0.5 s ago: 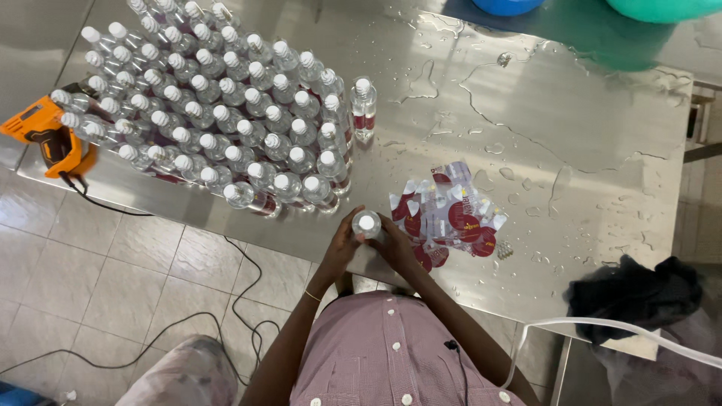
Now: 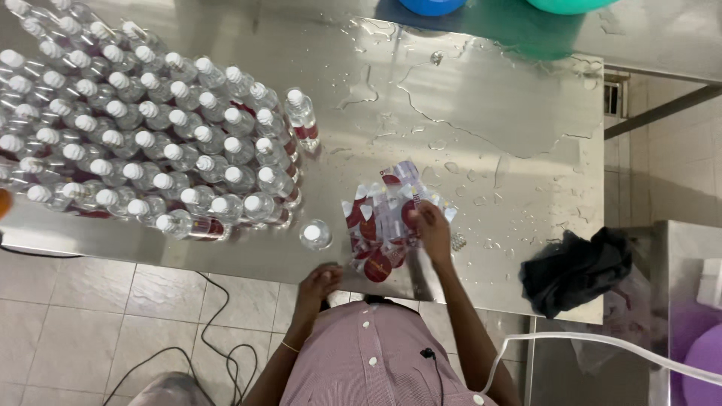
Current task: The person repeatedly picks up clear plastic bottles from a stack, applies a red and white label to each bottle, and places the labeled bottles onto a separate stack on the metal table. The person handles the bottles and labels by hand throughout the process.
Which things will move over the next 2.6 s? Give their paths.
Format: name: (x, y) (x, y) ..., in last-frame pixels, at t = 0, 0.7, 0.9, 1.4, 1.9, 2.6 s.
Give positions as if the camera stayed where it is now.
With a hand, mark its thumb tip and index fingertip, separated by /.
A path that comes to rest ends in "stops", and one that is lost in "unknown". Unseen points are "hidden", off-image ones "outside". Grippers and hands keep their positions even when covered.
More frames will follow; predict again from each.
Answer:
bunch of red and white labels: (391, 221) (391, 222) (386, 219) (378, 223) (432, 216) (397, 253)
left hand: (329, 270)/(336, 264) (379, 226)/(350, 220) (376, 230)/(346, 222) (369, 232)/(362, 228) (371, 267)/(357, 251) (388, 230)/(389, 235)
right hand: (407, 214)/(416, 204) (408, 214)/(416, 208) (392, 217)/(402, 216) (380, 222)/(386, 211) (435, 213)/(445, 205) (400, 254)/(408, 245)

